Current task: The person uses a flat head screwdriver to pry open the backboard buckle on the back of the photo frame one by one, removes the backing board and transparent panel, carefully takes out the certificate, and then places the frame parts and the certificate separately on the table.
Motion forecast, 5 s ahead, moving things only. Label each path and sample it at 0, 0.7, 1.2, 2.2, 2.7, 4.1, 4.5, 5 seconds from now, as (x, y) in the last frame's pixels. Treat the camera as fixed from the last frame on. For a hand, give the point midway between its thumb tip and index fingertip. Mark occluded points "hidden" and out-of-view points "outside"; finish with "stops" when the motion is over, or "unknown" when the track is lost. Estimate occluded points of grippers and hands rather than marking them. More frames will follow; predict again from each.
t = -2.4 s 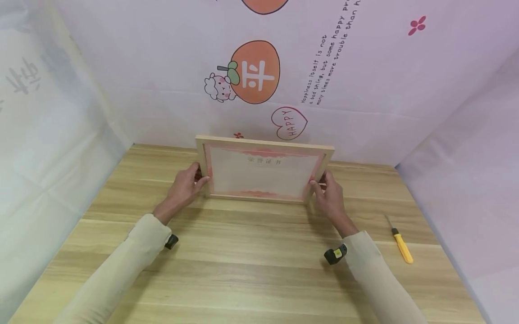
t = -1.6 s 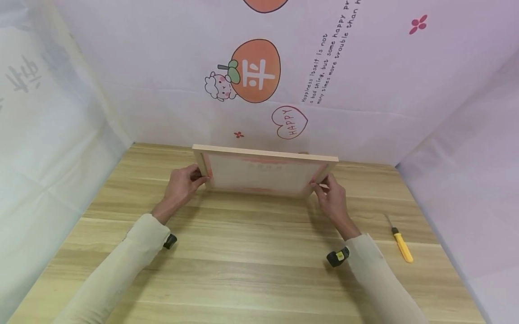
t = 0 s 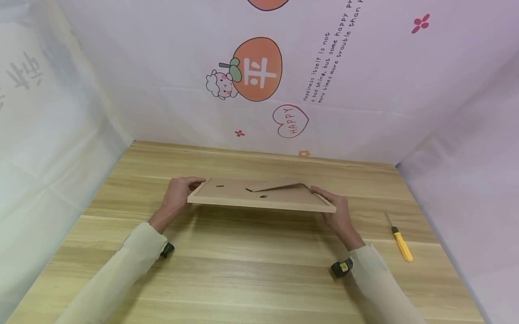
wooden photo frame: (260, 193) (259, 200) (257, 202) (254, 208) stops
left hand: (209, 187) (208, 189) (209, 191) (208, 192) (209, 193) (205, 204) stops
right hand: (318, 193) (315, 200) (315, 203) (314, 205) (311, 205) stops

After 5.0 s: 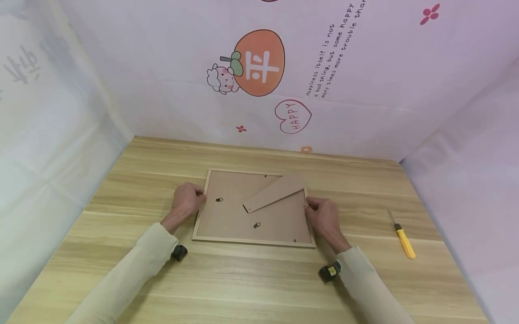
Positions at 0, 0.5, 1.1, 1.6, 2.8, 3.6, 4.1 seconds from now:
yellow-handled screwdriver: (402, 235) (402, 235) (402, 235) (402, 235) (397, 228) (394, 228) (382, 220)
left hand: (209, 198) (209, 196) (208, 194) (216, 179) (229, 171) (228, 171) (223, 175)
right hand: (312, 204) (313, 207) (349, 209) (388, 212) (403, 231) (401, 230) (390, 223)

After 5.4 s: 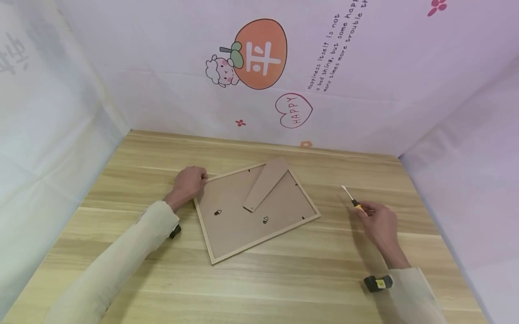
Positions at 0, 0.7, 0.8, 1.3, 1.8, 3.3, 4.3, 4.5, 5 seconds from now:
wooden photo frame: (252, 207) (256, 209) (257, 209) (260, 212) (260, 215) stops
yellow-handled screwdriver: (358, 206) (343, 202) (342, 201) (335, 200) (326, 197) (313, 201) (301, 200) (295, 200) (277, 201)
left hand: (211, 180) (211, 193) (211, 195) (209, 204) (209, 215) (230, 201) (228, 199) (225, 201) (226, 205)
right hand: (362, 206) (347, 202) (345, 202) (339, 201) (330, 198) (317, 202) (306, 201) (300, 202) (281, 203)

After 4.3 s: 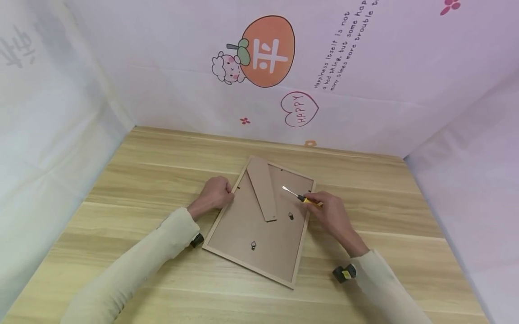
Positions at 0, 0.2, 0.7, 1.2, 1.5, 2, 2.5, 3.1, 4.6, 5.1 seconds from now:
yellow-handled screwdriver: (305, 200) (300, 200) (281, 201) (268, 202) (264, 201) (259, 199) (256, 198) (257, 196) (239, 183) (237, 182)
left hand: (232, 197) (229, 199) (230, 204) (233, 205) (233, 207) (233, 212) (233, 212) (231, 209) stops
right hand: (310, 201) (304, 202) (286, 203) (273, 202) (270, 201) (265, 199) (263, 199) (266, 197) (240, 184) (238, 184)

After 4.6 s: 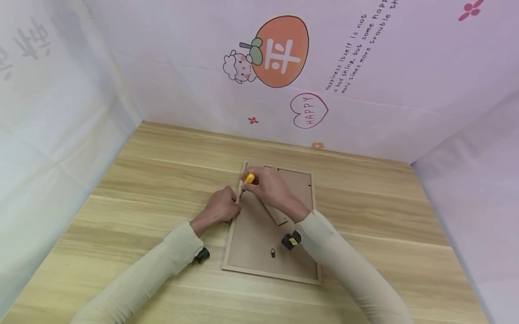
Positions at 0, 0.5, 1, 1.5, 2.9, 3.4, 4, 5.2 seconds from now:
wooden photo frame: (273, 221) (273, 222) (274, 221) (274, 221) (275, 220) (271, 220) (269, 225) (267, 232)
yellow-handled screwdriver: (247, 183) (245, 181) (259, 188) (264, 198) (284, 204) (290, 203) (293, 201) (288, 198)
left hand: (241, 205) (240, 205) (234, 200) (242, 180) (257, 168) (249, 170) (237, 180) (220, 198)
right hand: (247, 184) (245, 183) (263, 189) (273, 200) (294, 206) (299, 206) (302, 204) (297, 201)

